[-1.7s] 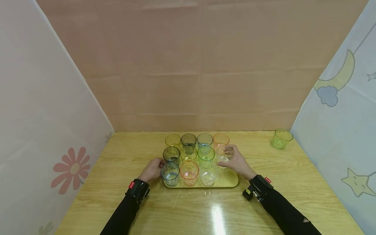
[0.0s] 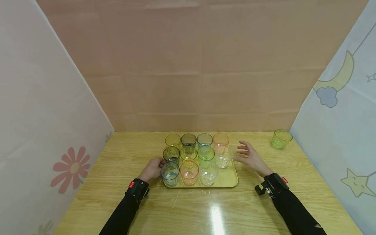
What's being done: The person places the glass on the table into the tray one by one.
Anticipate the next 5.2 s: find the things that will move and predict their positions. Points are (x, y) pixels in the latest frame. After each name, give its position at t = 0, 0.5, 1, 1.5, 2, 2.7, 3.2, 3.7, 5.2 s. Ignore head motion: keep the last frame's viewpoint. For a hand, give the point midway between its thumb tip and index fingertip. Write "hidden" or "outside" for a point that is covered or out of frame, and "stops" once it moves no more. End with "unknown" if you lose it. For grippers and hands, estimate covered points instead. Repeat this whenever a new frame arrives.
green glass: (281, 140) (281, 140) (281, 140) (283, 138) (282, 138) (278, 140) (271, 140) (260, 142) (239, 162)
right hand: (241, 150) (267, 141) (285, 140) (291, 139) (291, 137) (284, 134) (276, 133) (263, 136) (238, 159)

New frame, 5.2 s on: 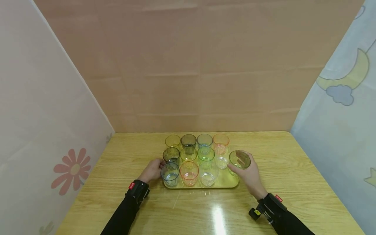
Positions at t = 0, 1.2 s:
green glass: (239, 162) (228, 173)
right hand: (238, 159) (229, 172)

